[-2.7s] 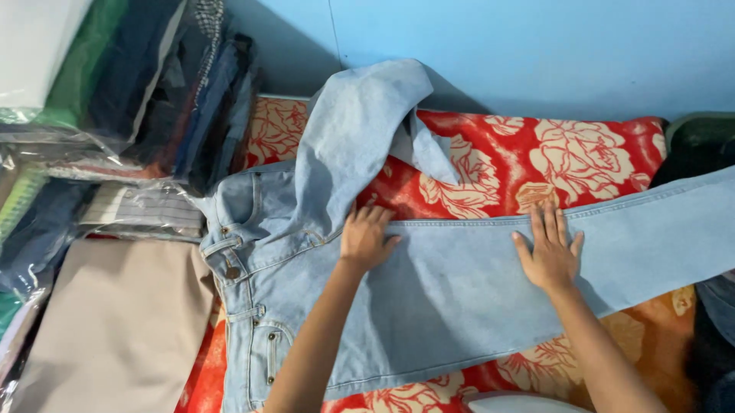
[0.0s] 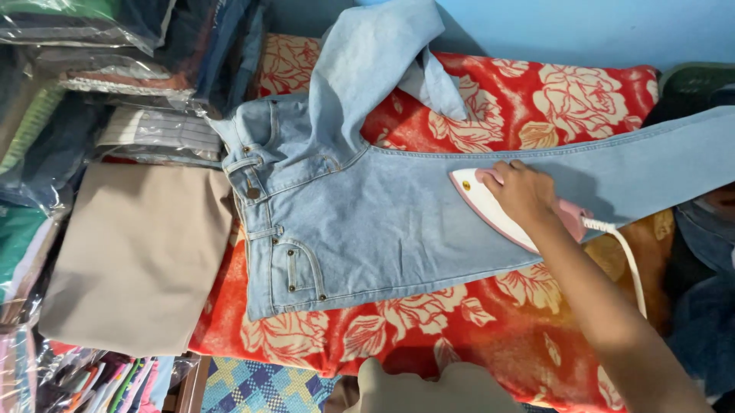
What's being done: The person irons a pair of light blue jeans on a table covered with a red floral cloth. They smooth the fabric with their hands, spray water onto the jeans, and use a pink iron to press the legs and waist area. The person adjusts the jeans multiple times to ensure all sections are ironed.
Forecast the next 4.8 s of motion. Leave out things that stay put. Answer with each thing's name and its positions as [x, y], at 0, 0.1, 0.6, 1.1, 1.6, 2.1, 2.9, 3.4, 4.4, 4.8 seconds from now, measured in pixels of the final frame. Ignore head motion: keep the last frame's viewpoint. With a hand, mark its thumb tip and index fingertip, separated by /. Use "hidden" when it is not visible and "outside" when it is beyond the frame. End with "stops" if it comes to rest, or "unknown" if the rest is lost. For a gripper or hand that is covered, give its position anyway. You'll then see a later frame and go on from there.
pink and white iron: [519, 213] [512, 226] [497, 238] [476, 224] [445, 196] [450, 204] [478, 241] [463, 236] [430, 233] [418, 237]
light blue jeans: [390, 212] [390, 212] [382, 227] [376, 225] [377, 219] [376, 217] [379, 219] [379, 222] [380, 212] [377, 212]
right hand: [480, 183]/[495, 177] [475, 191]/[489, 189] [454, 221]/[478, 223] [427, 204]/[449, 201] [394, 181]/[420, 169] [400, 194]/[421, 179] [429, 256]/[447, 235] [411, 229]/[437, 218] [376, 220]/[401, 216] [368, 225]/[389, 222]

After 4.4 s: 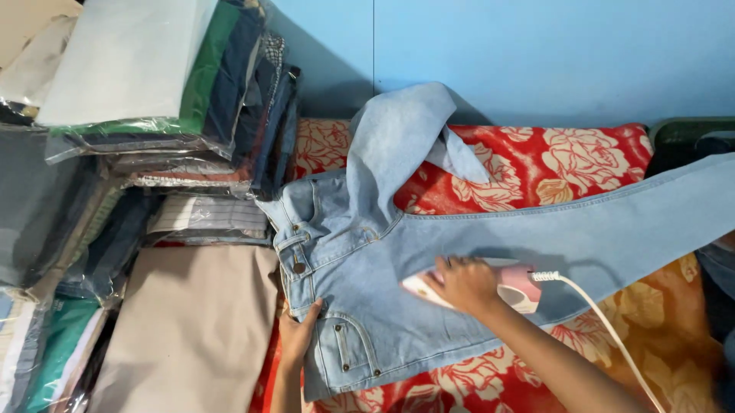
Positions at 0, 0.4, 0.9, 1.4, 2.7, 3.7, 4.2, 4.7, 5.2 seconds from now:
pink and white iron: [474, 286] [463, 292] [464, 283] [451, 277] [421, 283] [421, 298] [413, 305] [454, 282] [528, 296]
light blue jeans: [416, 270] [412, 269] [414, 266] [407, 257] [413, 256] [412, 263] [409, 264] [412, 262] [415, 282]
right hand: [420, 279]/[444, 272] [414, 285]/[433, 280] [418, 275]/[434, 268] [405, 268]/[422, 264] [374, 287]/[389, 274] [369, 311]/[381, 288] [358, 307]/[373, 288] [400, 279]/[418, 272] [480, 304]/[489, 291]

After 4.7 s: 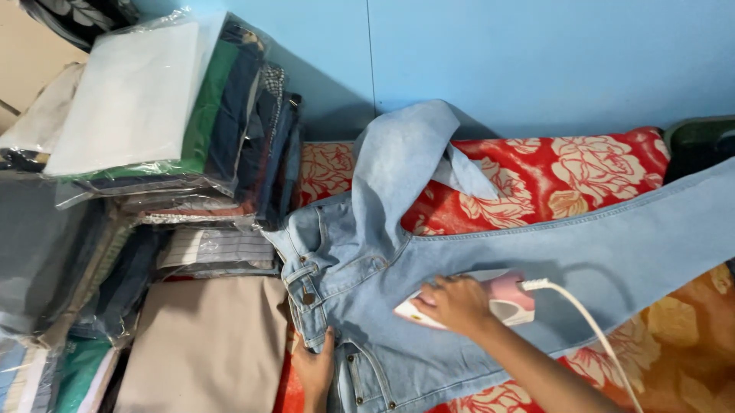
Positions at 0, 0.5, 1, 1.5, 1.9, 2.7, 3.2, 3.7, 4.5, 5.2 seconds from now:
pink and white iron: [467, 302] [545, 313] [502, 330] [483, 329] [479, 323] [479, 320] [491, 314] [471, 311] [538, 309] [490, 319]
light blue jeans: [423, 281] [427, 301] [422, 296] [424, 297] [423, 288] [422, 288] [422, 289] [423, 284] [426, 299] [426, 298]
right hand: [412, 301]/[429, 292] [495, 323]/[504, 308] [446, 330]/[464, 320] [422, 327]/[446, 321] [423, 302]/[445, 306] [422, 310]/[445, 310] [436, 322]/[455, 313] [414, 304]/[436, 303] [489, 319]/[501, 311] [439, 310]/[457, 303]

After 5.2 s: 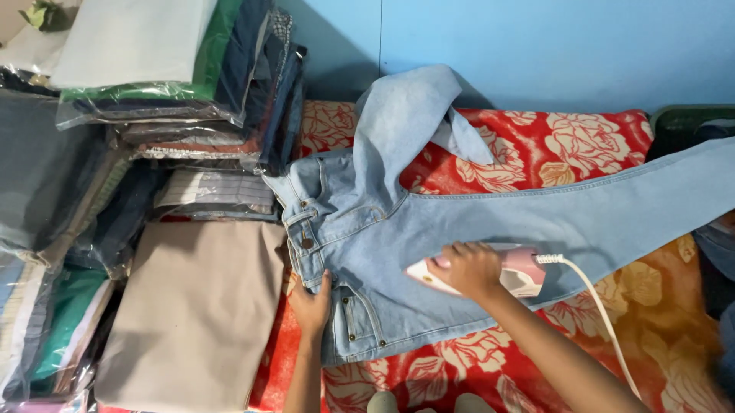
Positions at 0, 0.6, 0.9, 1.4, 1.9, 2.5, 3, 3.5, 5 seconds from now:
pink and white iron: [479, 271] [475, 267] [516, 252] [470, 278] [574, 234] [512, 231] [476, 236] [417, 244] [463, 271]
left hand: [327, 262]/[311, 272] [328, 267]/[313, 262] [327, 270]/[312, 269] [324, 274]/[307, 271] [337, 269]/[300, 269] [492, 283]/[452, 249] [440, 292]/[391, 264] [338, 290]/[292, 284] [313, 275]/[298, 288]
right hand: [431, 261]/[449, 256] [431, 259]/[451, 258] [474, 234]/[494, 248] [434, 280]/[447, 287] [542, 195]/[554, 208] [456, 228]/[483, 206] [420, 242]/[448, 222] [358, 243]/[381, 221] [410, 285]/[431, 268]

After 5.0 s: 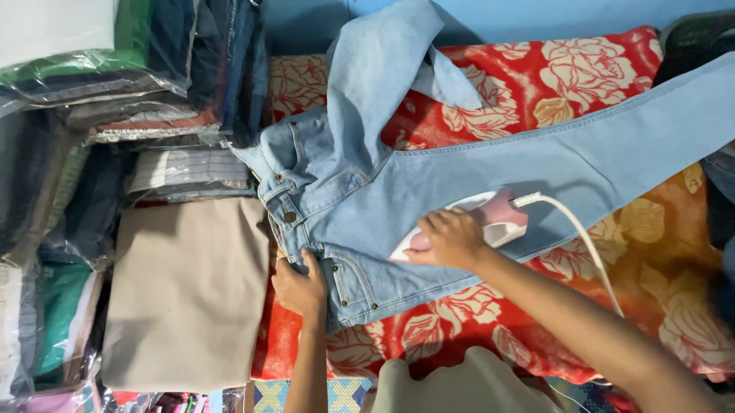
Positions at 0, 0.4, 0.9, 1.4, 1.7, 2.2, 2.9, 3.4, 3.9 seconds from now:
pink and white iron: [462, 229] [454, 240] [483, 221] [502, 196] [465, 187] [464, 180] [548, 222] [637, 311] [662, 320]
right hand: [407, 250]/[428, 230] [394, 266]/[415, 239] [424, 242]/[442, 215] [444, 201]/[473, 175] [406, 179]/[433, 154] [407, 167]/[436, 146] [488, 195]/[524, 181] [574, 282]/[609, 275] [602, 295]/[630, 289]

